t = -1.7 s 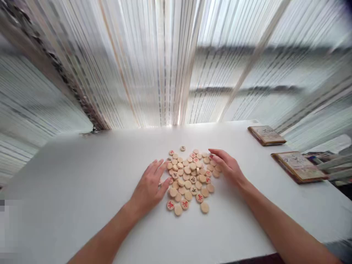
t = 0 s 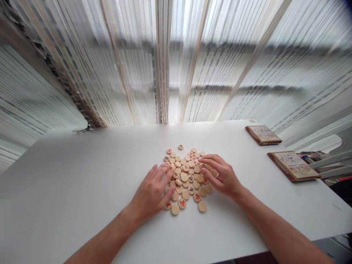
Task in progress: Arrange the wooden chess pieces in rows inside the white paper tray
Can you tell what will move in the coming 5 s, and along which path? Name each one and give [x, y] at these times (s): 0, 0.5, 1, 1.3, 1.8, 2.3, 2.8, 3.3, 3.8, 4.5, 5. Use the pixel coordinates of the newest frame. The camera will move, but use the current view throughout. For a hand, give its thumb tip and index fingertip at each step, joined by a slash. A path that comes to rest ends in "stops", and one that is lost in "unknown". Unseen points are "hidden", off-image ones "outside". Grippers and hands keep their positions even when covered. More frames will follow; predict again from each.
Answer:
pile of round wooden chess pieces: [186, 178] [184, 177] [187, 181] [184, 181] [186, 180] [181, 177] [179, 176] [181, 173] [182, 168] [181, 169] [178, 166]
left hand: [173, 187]/[175, 171] [179, 195]/[181, 173] [186, 193]/[183, 171] [187, 192]/[181, 167] [188, 192]/[180, 165] [176, 179]/[174, 160] [177, 166]/[172, 149] [160, 169]/[157, 152] [192, 218]/[188, 186] [184, 195]/[180, 170] [175, 175]/[173, 158]
right hand: [202, 170]/[196, 163] [191, 184]/[184, 171] [192, 188]/[184, 169] unknown

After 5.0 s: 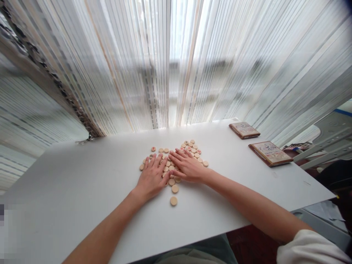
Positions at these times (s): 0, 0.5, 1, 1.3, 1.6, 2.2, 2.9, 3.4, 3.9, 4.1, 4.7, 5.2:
pile of round wooden chess pieces: [171, 164] [175, 167] [173, 172] [173, 172] [174, 165] [171, 166] [171, 164] [169, 161] [168, 153] [167, 151] stops
left hand: [169, 172]/[167, 158] [160, 165]/[155, 152] [172, 156]/[169, 146] [175, 182]/[170, 160] [185, 202]/[177, 170] [169, 188]/[153, 162] [179, 187]/[162, 158] [177, 179]/[161, 156] [173, 170]/[160, 149] [172, 167]/[159, 147] [171, 165]/[160, 145] [170, 164]/[159, 144]
right hand: [169, 172]/[167, 156] [189, 151]/[188, 140] [171, 158]/[170, 146] [179, 177]/[175, 156] [184, 193]/[179, 163] [187, 186]/[187, 154] [180, 188]/[179, 156] [176, 180]/[176, 153] unknown

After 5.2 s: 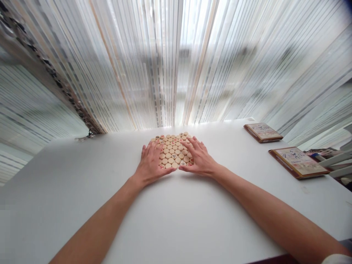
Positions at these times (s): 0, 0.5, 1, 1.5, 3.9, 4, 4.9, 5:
printed Chinese chess box lid: [263, 132] [263, 132] [263, 132] [263, 132] [259, 131] [255, 134] [167, 189] [164, 195]
left hand: [175, 168]/[164, 144] [151, 147]/[151, 141] [151, 147]/[153, 144] [171, 180]/[172, 186] [175, 196]/[181, 193] [175, 196]/[180, 193] [155, 186]/[170, 168] [147, 184]/[172, 171]
right hand: [178, 168]/[181, 143] [202, 139]/[197, 135] [196, 140]/[197, 135] [199, 151]/[200, 144] [260, 130]/[264, 126] unknown

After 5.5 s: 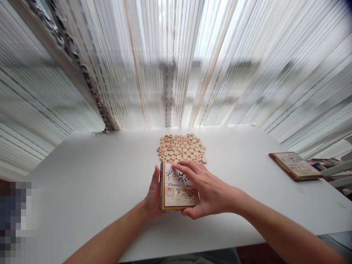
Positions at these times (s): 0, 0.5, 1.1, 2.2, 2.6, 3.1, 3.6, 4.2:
printed Chinese chess box lid: [180, 186] [178, 185] [235, 161] [261, 144] [267, 139] [265, 139] [266, 139] [268, 139]
white paper tray: hidden [157, 188] [172, 186] [181, 194] stops
left hand: [160, 165]/[186, 168] [159, 163]/[180, 164] [158, 163]/[186, 169] [178, 178]/[181, 178] [179, 179]/[182, 180] [179, 178]/[182, 179] [181, 179]/[183, 178] [179, 177]/[181, 177]
right hand: [186, 214]/[172, 167] [183, 212]/[171, 165] [257, 156]/[228, 149] unknown

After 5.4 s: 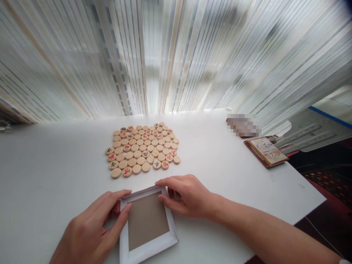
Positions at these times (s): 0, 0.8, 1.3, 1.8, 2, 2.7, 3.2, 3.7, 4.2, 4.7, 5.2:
white paper tray: [147, 223] [142, 238] stops
wooden chess piece with red character: hidden hidden hidden hidden hidden hidden [169, 132] [164, 155] [142, 190] [143, 202] [143, 205]
left hand: [133, 212]/[131, 196] [113, 195]/[113, 201] [110, 191]/[111, 198] [111, 191]/[112, 198] [111, 191]/[112, 198] [110, 190]/[112, 196] [111, 191]/[114, 196] [111, 190]/[115, 194] [146, 191]/[147, 187] [143, 199]/[147, 196] [147, 204]/[147, 201]
right hand: [161, 196]/[156, 189] [176, 167]/[177, 177] [178, 158]/[180, 169] [176, 159]/[179, 171] [176, 158]/[179, 169] [175, 129]/[177, 127] [167, 127]/[169, 124] [157, 155]/[162, 150] [139, 197]/[139, 186] [142, 201]/[141, 191] [139, 211]/[142, 198]

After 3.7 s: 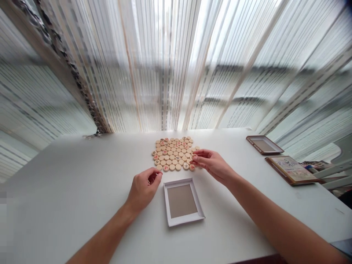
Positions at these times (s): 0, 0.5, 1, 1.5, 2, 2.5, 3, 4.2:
wooden chess piece with red character: [195, 157] [185, 172] [185, 180] [185, 181] [185, 178] [187, 179] [187, 183] [189, 181]
left hand: [162, 174]/[162, 178] [188, 172]/[186, 174] [186, 178]/[186, 179] [188, 181]/[187, 181] [186, 180]/[187, 173] [190, 186]/[188, 174] [189, 188]/[191, 180] [190, 188]/[191, 179]
right hand: [191, 156]/[192, 154] [185, 173]/[182, 171] [185, 178]/[183, 175] [184, 183]/[184, 179] [186, 180]/[183, 172] [185, 190]/[184, 176] [185, 181]/[186, 188] [184, 185]/[179, 184]

